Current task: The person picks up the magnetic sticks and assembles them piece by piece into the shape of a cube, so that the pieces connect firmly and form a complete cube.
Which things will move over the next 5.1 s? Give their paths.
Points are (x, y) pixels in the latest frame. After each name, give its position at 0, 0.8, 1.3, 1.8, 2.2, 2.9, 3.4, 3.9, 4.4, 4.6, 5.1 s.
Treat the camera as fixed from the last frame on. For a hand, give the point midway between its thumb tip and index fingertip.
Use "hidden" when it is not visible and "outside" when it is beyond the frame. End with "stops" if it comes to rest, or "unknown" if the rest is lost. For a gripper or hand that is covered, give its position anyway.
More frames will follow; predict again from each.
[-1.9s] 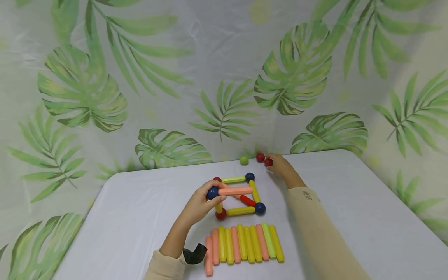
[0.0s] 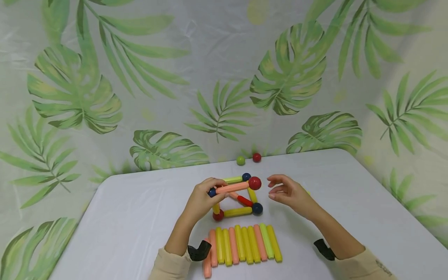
long yellow magnetic stick: (274, 243) (278, 243) (266, 202) (258, 197) stops
short blue magnetic stick: hidden (308, 210) (308, 210) (308, 210) (308, 210) (308, 210) (306, 211) (305, 212) (291, 206) (276, 207) (251, 210)
long pink magnetic stick: (206, 260) (206, 260) (206, 260) (206, 260) (206, 260) (206, 260) (206, 260) (205, 261) (195, 248) (194, 244) (194, 244)
left hand: (231, 189) (231, 189) (231, 190) (231, 189) (232, 189) (222, 186) (209, 216) (213, 253) (203, 239) (201, 235) (202, 234)
right hand: (270, 188) (271, 233) (265, 199) (258, 195) (257, 187) (260, 183) (297, 198) (305, 213) (292, 208) (278, 209) (254, 211)

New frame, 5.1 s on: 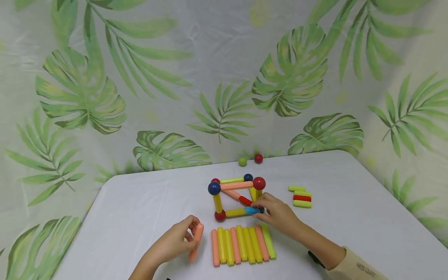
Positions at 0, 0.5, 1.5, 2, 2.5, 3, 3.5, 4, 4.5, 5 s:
long pink magnetic stick: (196, 243) (199, 245) (214, 218) (231, 207) (229, 203) (233, 209) (234, 210) (232, 208) (232, 205) (233, 199)
left hand: (204, 233) (207, 235) (217, 214) (232, 206) (232, 202) (240, 206) (242, 208) (229, 205) (223, 191) (227, 192)
right hand: (255, 211) (251, 209) (259, 204) stops

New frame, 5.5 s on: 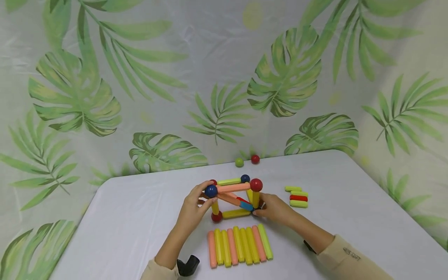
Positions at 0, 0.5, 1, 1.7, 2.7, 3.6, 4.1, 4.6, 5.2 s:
red magnetic ball: (256, 185) (247, 185) (241, 190) (239, 190) (218, 184) (223, 190) stops
long yellow magnetic stick: (255, 200) (248, 202) (241, 205) (239, 206) (223, 200) (225, 207) stops
short blue magnetic stick: (246, 206) (239, 205) (233, 207) (232, 209) (217, 199) hidden hidden hidden hidden
long pink magnetic stick: (229, 199) (221, 194) (218, 192) hidden hidden hidden hidden hidden hidden
long yellow magnetic stick: (238, 244) (238, 244) (238, 244) (238, 244) (238, 244) (232, 238) (234, 243) (246, 215) (242, 190)
left hand: (218, 189) (212, 181) (211, 172) (234, 184) (224, 185) (230, 189) stops
right hand: (255, 207) (249, 210) (242, 214) (256, 189) (260, 204) (234, 225) (226, 230) (239, 203) (242, 189)

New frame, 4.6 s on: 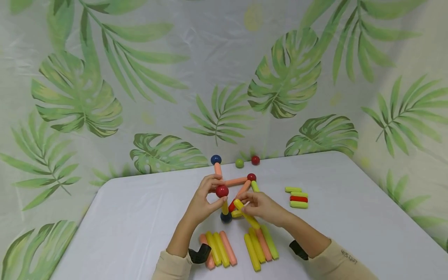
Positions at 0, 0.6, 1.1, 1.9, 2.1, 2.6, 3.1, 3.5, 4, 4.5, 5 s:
magnetic stick and ball cube frame: (238, 193) (238, 194) (237, 194) (225, 193) (220, 194) stops
red magnetic ball: (222, 191) (222, 190) (220, 191) (205, 187) (198, 187) stops
long yellow magnetic stick: (225, 207) (225, 206) (225, 207) (209, 204) (203, 204) stops
long yellow magnetic stick: (246, 214) (243, 189) (243, 188) (227, 185) (222, 185) (216, 184) stops
red magnetic ball: (255, 160) (255, 160) (255, 160) (255, 160) (255, 160) (254, 161) (254, 161) (257, 166) (249, 167) (239, 182) (239, 181)
left hand: (228, 190) (229, 189) (233, 189) (217, 187) (212, 187) (207, 186) (207, 187) (207, 186) (207, 187) (209, 185) (213, 185)
right hand: (240, 203) (242, 190) (253, 184) (250, 207) (244, 207) (254, 166) (255, 162) (257, 166) (251, 167) (243, 183) (245, 181)

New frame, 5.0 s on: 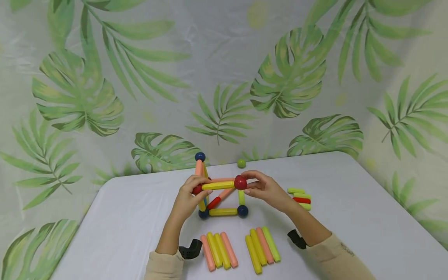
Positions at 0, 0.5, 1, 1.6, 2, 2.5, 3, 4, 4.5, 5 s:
red magnetic ball: (197, 189) (197, 189) (197, 189) (197, 189) (197, 189) (197, 189) (198, 187) (208, 187) stops
long yellow magnetic stick: (202, 205) (201, 205) (201, 205) (201, 204) (201, 205) (201, 205) (201, 204) (211, 204) stops
long yellow magnetic stick: (218, 185) (218, 185) (218, 185) (218, 185) (218, 185) (218, 186) (220, 185) (230, 183) stops
red magnetic ball: (241, 183) (240, 183) (240, 182) (240, 183) (240, 183) (241, 185) (242, 183) (252, 179) stops
long light green magnetic stick: (271, 244) (271, 244) (275, 245) (251, 203) (243, 199) (241, 200) (241, 199) (251, 195) stops
left hand: (215, 186) (214, 186) (214, 186) (214, 186) (213, 186) (214, 187) (210, 185) (218, 186) (201, 208) (213, 246)
right hand: (247, 182) (266, 218) (267, 235) (253, 200) (245, 196) (243, 191) (245, 185) (269, 184) (297, 206) (299, 210)

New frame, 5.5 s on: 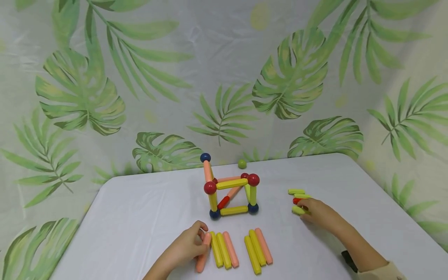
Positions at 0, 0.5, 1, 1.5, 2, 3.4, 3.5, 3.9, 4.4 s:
long pink magnetic stick: (203, 253) (202, 233) (203, 230) (210, 221) (224, 208) (228, 210) (228, 207) (228, 206) (228, 202)
short light green magnetic stick: (300, 211) (259, 211) (243, 206) stops
left hand: (212, 238) (207, 222) (208, 221) (211, 217) (222, 209) (232, 208) (231, 207) (221, 198) (221, 189)
right hand: (300, 212) (262, 213) (245, 208) stops

